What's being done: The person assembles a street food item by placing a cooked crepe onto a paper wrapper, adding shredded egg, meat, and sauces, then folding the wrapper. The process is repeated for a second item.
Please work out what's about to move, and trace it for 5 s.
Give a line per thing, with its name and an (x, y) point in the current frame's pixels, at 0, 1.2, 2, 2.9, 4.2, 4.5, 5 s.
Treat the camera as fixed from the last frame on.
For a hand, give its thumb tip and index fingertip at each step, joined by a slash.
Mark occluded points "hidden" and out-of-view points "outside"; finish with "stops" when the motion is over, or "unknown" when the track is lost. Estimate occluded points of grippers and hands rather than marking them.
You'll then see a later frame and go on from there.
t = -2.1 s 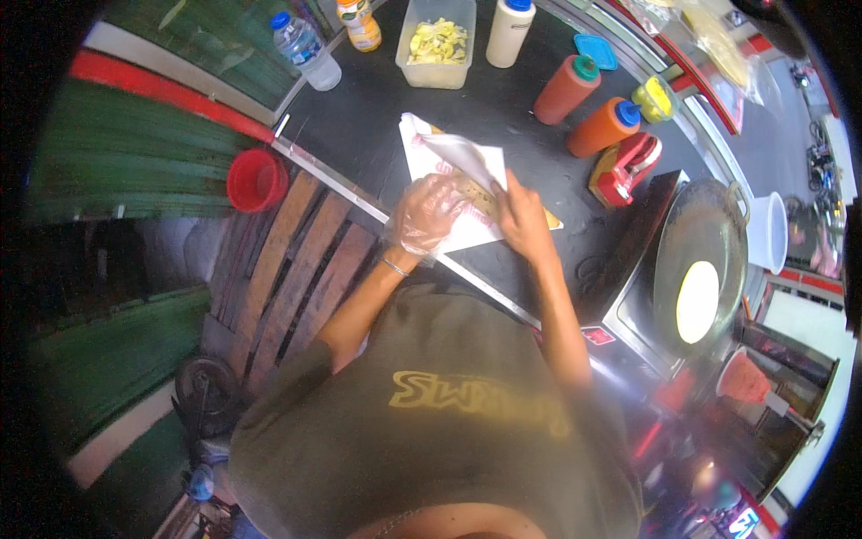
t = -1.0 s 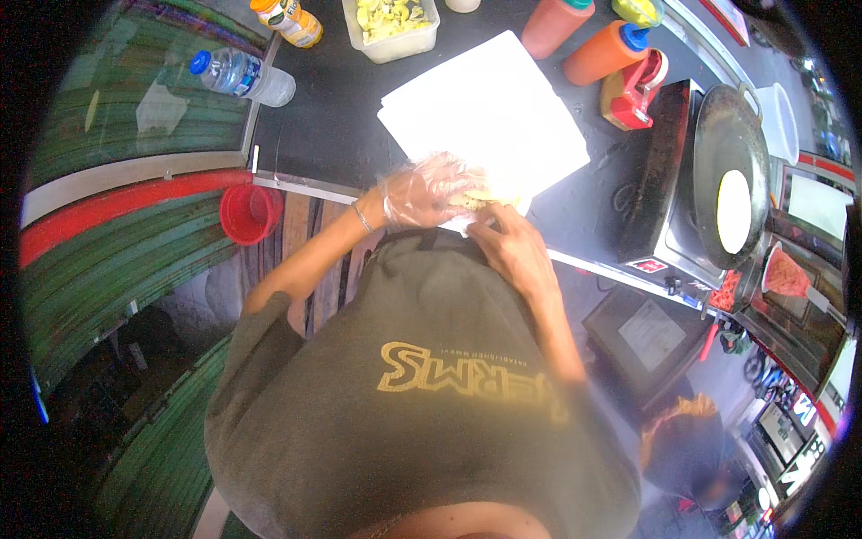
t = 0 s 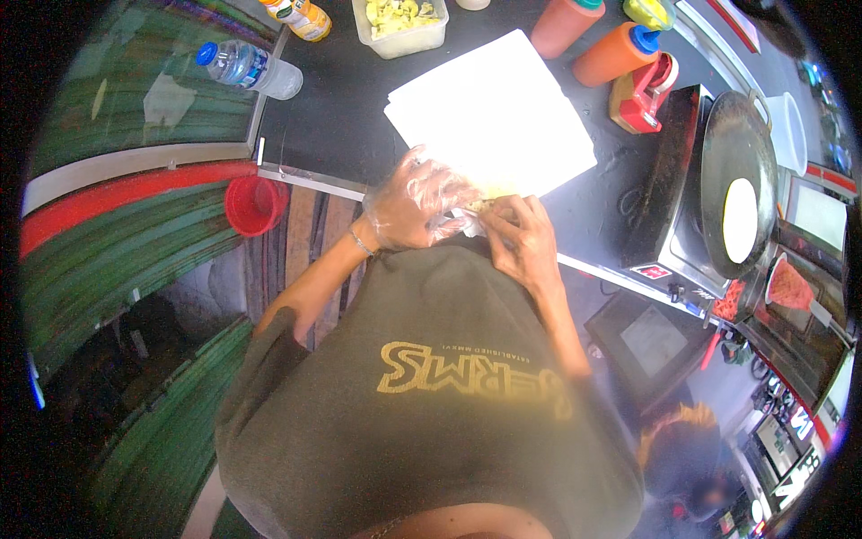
white printed paper wrapper: (481, 186) (482, 165) (489, 111) (465, 147) (489, 108) (490, 116) (485, 158)
filled rolled crepe: (488, 195) (496, 152) hidden hidden hidden hidden hidden
left hand: (459, 222)/(476, 192) (463, 177)/(473, 160) (490, 87)/(473, 69) (425, 137)/(428, 137) (440, 106)/(425, 101) (441, 107)/(421, 104) (457, 171)/(453, 156)
right hand: (489, 228)/(483, 215) (489, 192)/(486, 161) (473, 151)/(463, 122) (473, 167)/(459, 136) (460, 146)/(450, 121) (466, 150)/(446, 125) (503, 174)/(488, 145)

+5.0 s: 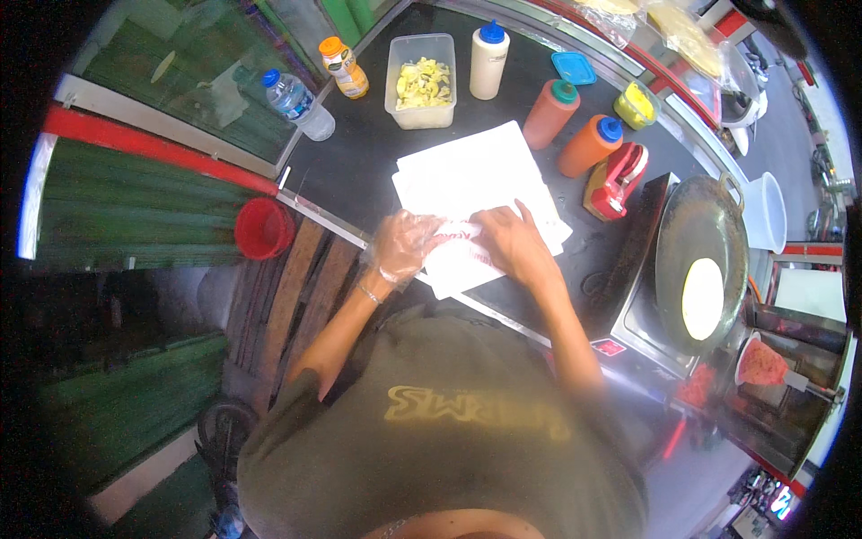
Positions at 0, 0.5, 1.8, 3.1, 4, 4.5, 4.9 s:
white printed paper wrapper: (469, 230) (484, 200) (502, 217) (541, 203) (510, 220) (507, 213) (501, 211)
left hand: (443, 238)/(442, 224) (473, 216)/(473, 203) (466, 212)/(475, 199) (496, 221)/(506, 232) (485, 243)/(487, 242) (479, 237)/(477, 239) (483, 235)/(479, 236)
right hand: (481, 247)/(472, 219) (485, 195)/(486, 179) (590, 220)/(590, 221) (523, 217)/(523, 200) (617, 217)/(627, 214) (618, 202)/(608, 198) (576, 222)/(577, 216)

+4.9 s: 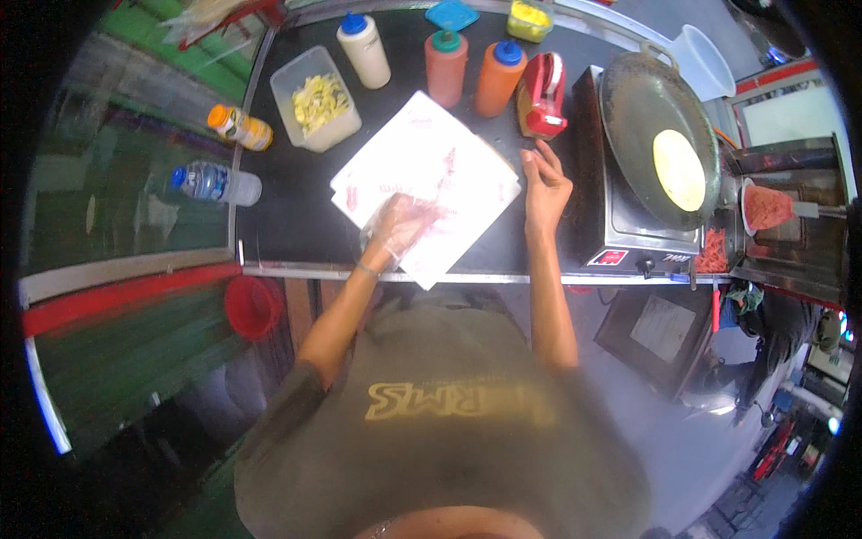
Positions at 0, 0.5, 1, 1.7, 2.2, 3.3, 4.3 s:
white printed paper wrapper: (442, 182) (445, 181) (450, 170) (457, 176) (477, 166) (545, 182) (545, 182)
left hand: (442, 210)/(440, 213) (438, 211)/(437, 212) (441, 207)/(436, 210) (458, 202)/(430, 193) (482, 189)/(467, 176) outside (349, 165)/(342, 153)
right hand: (522, 155)/(521, 149) (453, 197)/(471, 170) (448, 167)/(470, 141) (466, 210)/(466, 200) (500, 236)/(509, 210) unknown

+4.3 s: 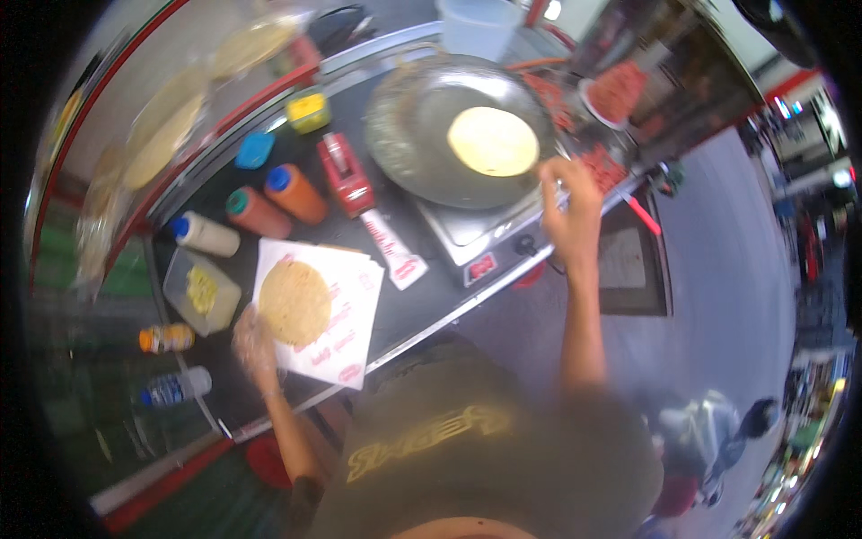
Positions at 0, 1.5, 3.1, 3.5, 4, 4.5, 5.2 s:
metal tongs: hidden (527, 78) (528, 142) (358, 261) (329, 263) (355, 281) (346, 268)
handful of yellow-green shredded filling: hidden hidden hidden hidden (282, 281) (301, 303) (301, 303)
left hand: (259, 319)/(250, 312) (217, 286)/(227, 292) (219, 284)/(212, 286) (212, 286)/(203, 278) (294, 283)/(293, 274) (309, 325)/(297, 306) (224, 296)/(219, 286)
right hand: (545, 179)/(545, 176) (559, 107)/(550, 80) (539, 193)/(542, 172) (396, 296)/(385, 268) (361, 289)/(353, 266) (382, 294)/(369, 271) (376, 287)/(362, 261)

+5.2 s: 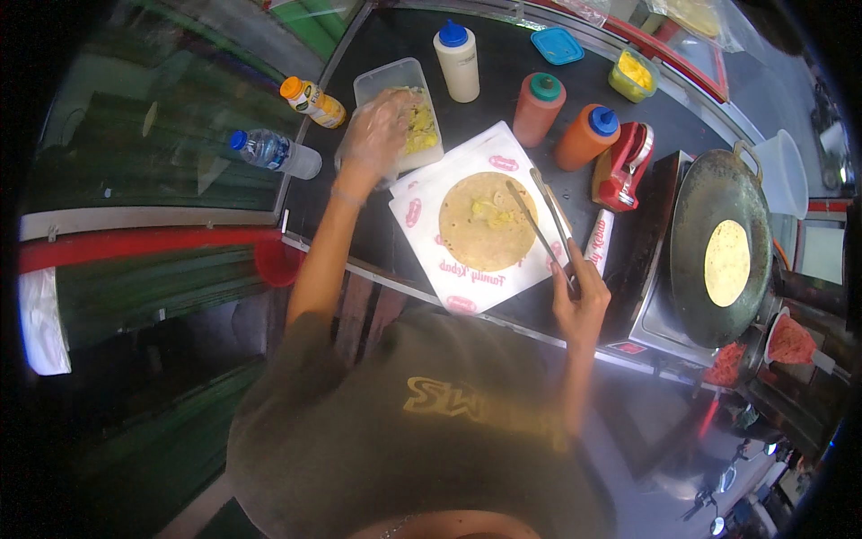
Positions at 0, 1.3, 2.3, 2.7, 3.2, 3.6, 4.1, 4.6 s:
metal tongs: (550, 229) (527, 256) (742, 320) (741, 286) (742, 312) (736, 290) (758, 311) (775, 320)
portion of red shaved meat: hidden hidden hidden hidden hidden hidden (773, 283) (790, 283)
left hand: (416, 125)/(417, 111) (468, 229)/(481, 191) (388, 174)/(383, 171) (400, 176)/(392, 176) (394, 174)/(385, 172) (391, 175)/(380, 167) (392, 175)/(385, 169) (417, 196)/(409, 180)
right hand: (554, 268)/(568, 240) (538, 289)/(552, 262) (736, 336)/(731, 333) (738, 301)/(727, 298) (740, 322)/(743, 317) (732, 309)/(722, 312) (749, 330)/(754, 325) (759, 346)/(768, 339)

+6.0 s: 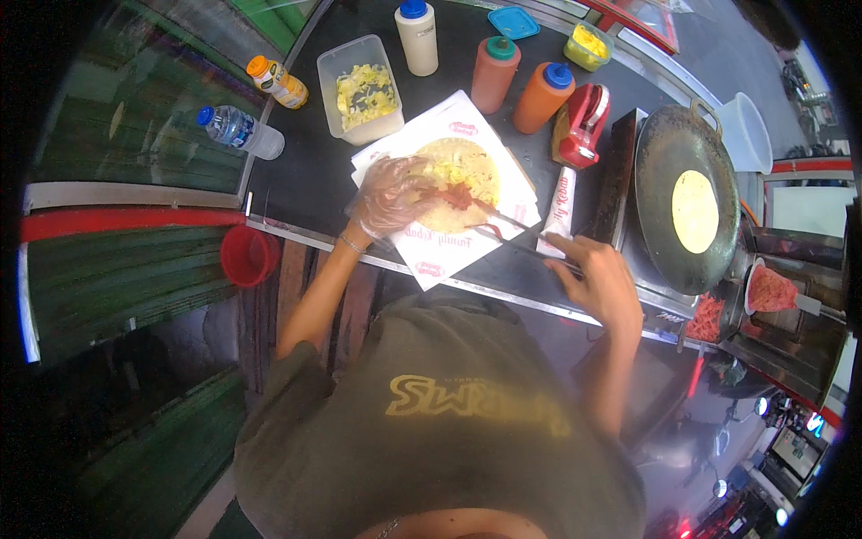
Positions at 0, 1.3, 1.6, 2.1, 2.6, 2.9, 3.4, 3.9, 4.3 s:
metal tongs: (519, 233) (502, 220) (500, 234) (635, 271) (709, 296) (705, 303) hidden hidden hidden
red sauce bottle with green cap: (493, 74) (493, 74) (493, 74) (493, 74) (493, 74) (490, 72) (504, 170) (481, 159) (486, 180)
left hand: (431, 203)/(429, 184) (437, 204)/(446, 188) (433, 205)/(444, 194) (401, 203)/(393, 191) (457, 139)/(444, 113) (508, 73)/(480, 40) (464, 209)/(429, 140) (354, 209)/(351, 196) (481, 149)/(500, 144)
right hand: (552, 262)/(550, 238) (529, 257)/(534, 231) (534, 271)/(536, 250) (561, 271)/(573, 242) (710, 303)/(715, 299) (734, 285)/(739, 274) (587, 133)/(555, 110) (477, 165)/(518, 127) (490, 282)/(556, 184)

